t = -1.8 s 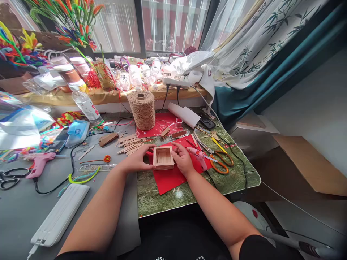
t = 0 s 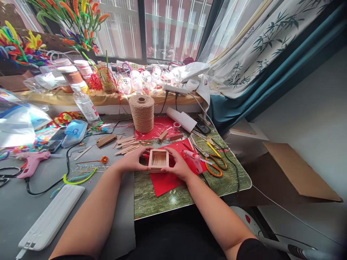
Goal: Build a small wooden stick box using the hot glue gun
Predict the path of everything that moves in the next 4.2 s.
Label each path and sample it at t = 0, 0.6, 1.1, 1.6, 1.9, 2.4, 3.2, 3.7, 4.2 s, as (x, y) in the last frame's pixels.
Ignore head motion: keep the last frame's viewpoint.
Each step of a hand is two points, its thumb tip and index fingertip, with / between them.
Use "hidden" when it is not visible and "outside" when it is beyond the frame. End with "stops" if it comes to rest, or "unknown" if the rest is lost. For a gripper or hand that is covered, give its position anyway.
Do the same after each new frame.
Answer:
flat wooden craft stick: (168, 160) (172, 168) (175, 177) stops
slim pink and white glue gun: (193, 155) (193, 155) (193, 155) (193, 155) (195, 156) (173, 156) (170, 156) stops
right hand: (162, 171)/(166, 149) (165, 176)/(172, 154) (170, 190)/(173, 166) (193, 167)/(197, 159) (190, 162)/(189, 156) (167, 160)/(166, 157) stops

